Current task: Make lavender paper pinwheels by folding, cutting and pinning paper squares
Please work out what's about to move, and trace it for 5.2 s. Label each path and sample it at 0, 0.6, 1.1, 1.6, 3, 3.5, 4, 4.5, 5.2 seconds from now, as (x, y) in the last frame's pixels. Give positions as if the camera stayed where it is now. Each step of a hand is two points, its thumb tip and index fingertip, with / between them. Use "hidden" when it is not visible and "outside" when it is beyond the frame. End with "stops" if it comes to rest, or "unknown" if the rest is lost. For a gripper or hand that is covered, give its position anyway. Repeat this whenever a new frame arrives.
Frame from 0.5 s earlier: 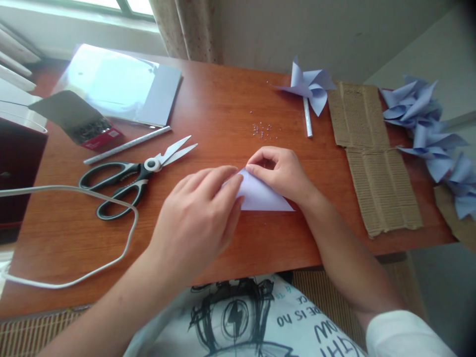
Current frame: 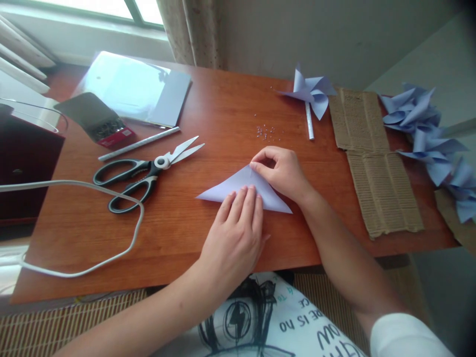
left hand: (266, 230)/(260, 196) (268, 231)/(260, 196) (266, 230)/(260, 197) (267, 230)/(260, 197) (281, 267)/(278, 208) unknown
right hand: (253, 163)/(252, 168) (254, 164)/(253, 168) (256, 166)/(253, 169) (255, 165)/(252, 170) (253, 166)/(253, 168) (286, 208)/(283, 186) (281, 222)/(264, 205) (280, 223)/(265, 206) (265, 248)/(265, 224)

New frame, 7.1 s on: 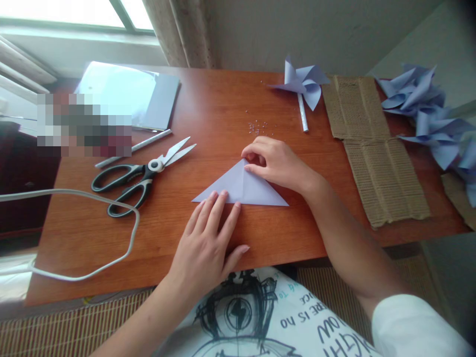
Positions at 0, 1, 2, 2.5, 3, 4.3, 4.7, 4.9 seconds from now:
lavender paper square: (242, 187) (241, 186) (240, 161) (240, 174) (238, 170) (233, 154) (230, 156) (228, 164)
left hand: (243, 245)/(240, 206) (253, 243)/(234, 201) (216, 197)/(215, 174) (229, 160)/(239, 166) (215, 146)/(228, 144) (231, 160)/(230, 159) (225, 159)/(226, 159) (218, 151)/(226, 158)
right hand: (248, 166)/(245, 163) (246, 167)/(243, 161) (253, 150)/(248, 145) (246, 154)/(238, 148) (259, 138)/(254, 119) (242, 152)/(244, 149) (240, 158)/(238, 149) (243, 154)/(237, 153)

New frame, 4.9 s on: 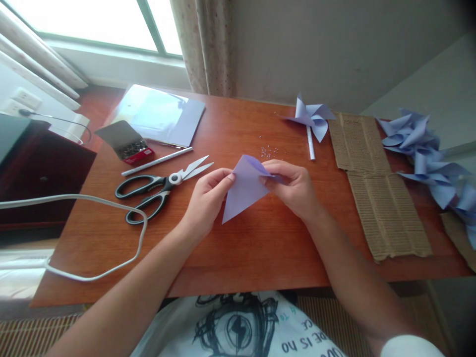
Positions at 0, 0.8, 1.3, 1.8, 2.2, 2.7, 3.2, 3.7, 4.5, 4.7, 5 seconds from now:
lavender paper square: (245, 185) (254, 193) (261, 195) (266, 185) (265, 188) (265, 186) (263, 186) (262, 186) (271, 193) (269, 200) (265, 195)
left hand: (238, 174)/(243, 179) (253, 189)/(248, 169) (256, 197)/(254, 176) (253, 188)/(242, 183) (253, 188)/(242, 186) (246, 179)/(244, 183) (248, 182)/(242, 181) (247, 180)/(242, 182) (253, 192)/(250, 192) (256, 197)/(254, 200) (254, 195)/(251, 195)
right hand: (260, 179)/(255, 177) (280, 172)/(262, 171) (261, 183)/(261, 181) (262, 177)/(268, 174) (261, 177)/(266, 177) (265, 175)/(269, 175) (264, 175)/(268, 174) (264, 176)/(268, 175) (264, 182)/(268, 183) (259, 192)/(262, 193) (258, 187)/(259, 190)

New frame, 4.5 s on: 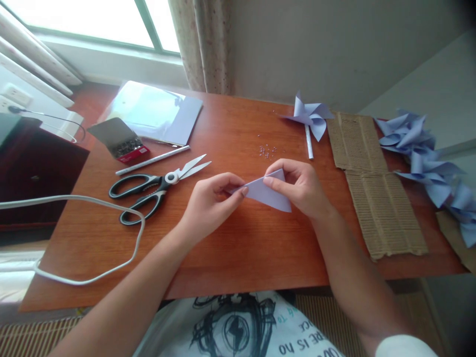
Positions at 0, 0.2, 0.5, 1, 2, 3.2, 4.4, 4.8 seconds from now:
lavender paper square: (269, 192) (267, 200) (263, 195) (261, 193) (259, 190) (243, 175) (260, 195) (274, 186)
left hand: (251, 192)/(248, 192) (254, 197)/(253, 199) (252, 195)/(249, 195) (251, 192)/(249, 193) (248, 188)/(245, 190) (231, 173)/(227, 175) (253, 190)/(246, 194) (254, 196)/(251, 194)
right hand: (262, 181)/(266, 183) (257, 191)/(260, 193) (256, 187)/(257, 189) (262, 173)/(260, 180) (260, 172)/(259, 179) (260, 177)/(265, 189) (258, 174)/(259, 180) (275, 163)/(276, 172)

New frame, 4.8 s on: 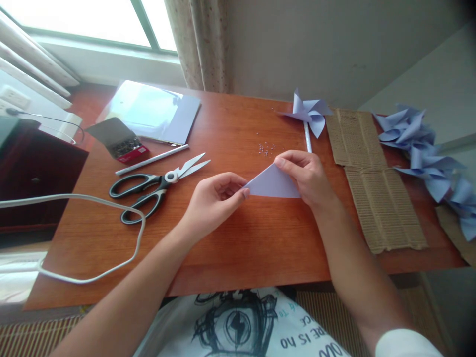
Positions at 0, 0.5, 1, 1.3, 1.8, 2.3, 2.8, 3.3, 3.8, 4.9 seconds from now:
lavender paper square: (273, 183) (272, 183) (264, 200) (259, 212) (283, 178) (258, 210) (258, 212) (250, 195) (250, 189) (241, 179)
left hand: (253, 193)/(250, 191) (257, 194)/(251, 194) (252, 196)/(245, 207) (252, 199)/(240, 214) (240, 190)/(239, 204) (256, 194)/(242, 213) (254, 198)/(236, 216) (244, 183)/(235, 202) (249, 186)/(250, 199) (238, 172)/(237, 188)
right hand: (274, 160)/(275, 169) (274, 160)/(275, 168) (258, 177)/(264, 187) (250, 191)/(259, 197) (284, 155)/(289, 167) (252, 190)/(259, 193) (253, 193)/(258, 196) (262, 180)/(263, 187) (263, 178)/(263, 181) (267, 175)/(260, 165)

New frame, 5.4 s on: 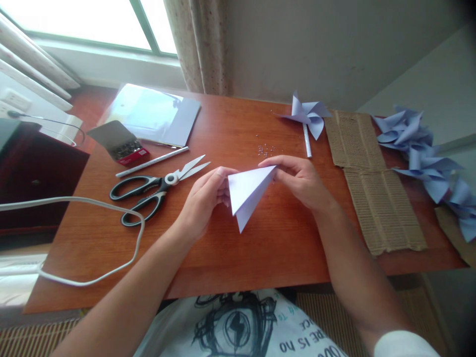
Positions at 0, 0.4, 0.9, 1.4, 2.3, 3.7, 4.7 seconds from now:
lavender paper square: (248, 191) (246, 182) (241, 182) (241, 181) (237, 199) (241, 194) (241, 199)
left hand: (229, 170)/(235, 182) (242, 181)/(238, 181) (239, 176)/(236, 178) (238, 176)/(235, 179) (240, 186)/(242, 181) (207, 177)/(205, 169) (169, 191)/(170, 179)
right hand: (268, 172)/(261, 168) (261, 172)/(263, 178) (258, 180)/(261, 187) (267, 169)/(267, 187) (267, 168)/(253, 176) (255, 188)/(251, 187) (262, 175)/(258, 179)

